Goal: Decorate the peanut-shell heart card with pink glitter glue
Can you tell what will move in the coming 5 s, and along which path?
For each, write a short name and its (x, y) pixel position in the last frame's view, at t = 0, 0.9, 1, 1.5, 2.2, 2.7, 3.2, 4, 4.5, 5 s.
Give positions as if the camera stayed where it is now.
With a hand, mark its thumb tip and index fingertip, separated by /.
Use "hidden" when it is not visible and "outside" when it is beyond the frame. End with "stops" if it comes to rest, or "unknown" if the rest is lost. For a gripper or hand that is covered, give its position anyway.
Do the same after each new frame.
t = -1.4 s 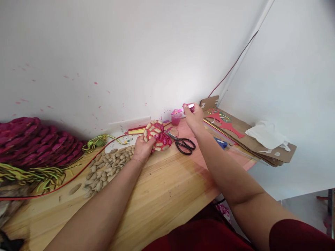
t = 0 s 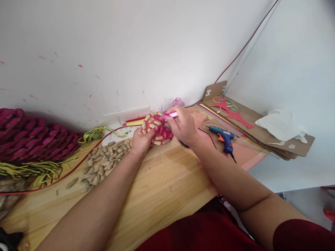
pink and white glue brush: (168, 116) (170, 115) (170, 115) (170, 115) (171, 114) (174, 113) (173, 113) (171, 115) (174, 112) (176, 111)
right hand: (166, 115)/(166, 116) (168, 114)/(167, 115) (167, 114)/(167, 115) (169, 114)/(169, 114) (170, 113)/(170, 113) (172, 110)/(173, 112) (172, 111)/(172, 113) (171, 113)/(171, 114) (173, 111)/(173, 112) (175, 109)/(175, 110)

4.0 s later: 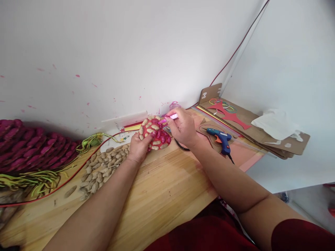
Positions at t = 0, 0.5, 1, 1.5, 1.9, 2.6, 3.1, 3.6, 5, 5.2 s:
pink and white glue brush: (167, 119) (170, 116) (172, 115) (171, 114) (170, 115) (173, 114) (172, 114) (171, 115) (170, 116) (168, 117)
right hand: (167, 117)/(167, 118) (169, 115)/(169, 116) (171, 113)/(171, 114) (171, 112)/(171, 114) (169, 114)/(169, 115) (172, 112)/(172, 113) (172, 112)/(171, 114) (171, 114)/(170, 115) (169, 115)/(168, 116) (168, 117)/(167, 118)

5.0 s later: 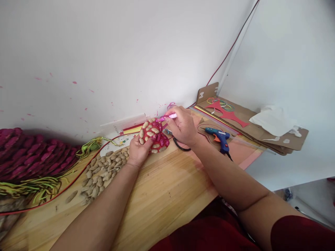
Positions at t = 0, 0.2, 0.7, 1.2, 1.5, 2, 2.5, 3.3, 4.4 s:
pink and white glue brush: (166, 118) (165, 119) (166, 119) (165, 119) (166, 119) (181, 99) (174, 105) (183, 99) (168, 115)
right hand: (166, 117)/(165, 118) (165, 119)/(164, 120) (164, 118)/(164, 120) (164, 119)/(164, 120) (164, 118)/(164, 120) (181, 96)/(181, 97) (171, 105)/(174, 107) (182, 93)/(181, 98) (167, 112)/(168, 113)

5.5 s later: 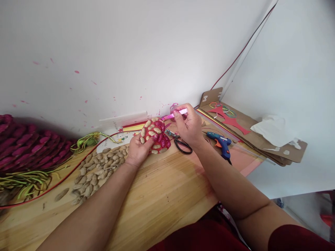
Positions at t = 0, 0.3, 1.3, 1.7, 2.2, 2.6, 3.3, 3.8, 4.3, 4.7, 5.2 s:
pink and white glue brush: (174, 114) (174, 115) (172, 117) (172, 117) (172, 116) (172, 116) (172, 116) (173, 116) (172, 117) (167, 120) (165, 123)
right hand: (174, 111)/(174, 112) (174, 111)/(173, 112) (171, 115)/(171, 116) (171, 115)/(171, 116) (171, 114)/(171, 116) (171, 114)/(172, 116) (171, 114)/(171, 116) (173, 113)/(173, 115) (172, 114)/(171, 116) (164, 120)/(164, 122) (162, 122)/(161, 125)

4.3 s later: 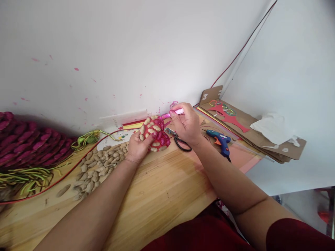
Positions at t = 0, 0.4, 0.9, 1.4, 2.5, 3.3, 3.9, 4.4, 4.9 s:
pink and white glue brush: (172, 114) (167, 117) (164, 120) (167, 117) (179, 110) stops
left hand: (156, 133)/(154, 130) (158, 133)/(154, 131) (156, 132)/(153, 130) (156, 132)/(153, 130) (152, 129)/(148, 127) (150, 128)/(145, 128) (154, 130)/(146, 127) stops
right hand: (171, 112)/(170, 113) (164, 118)/(163, 120) (162, 120)/(161, 122) (166, 117)/(165, 118) (183, 101)/(180, 107) stops

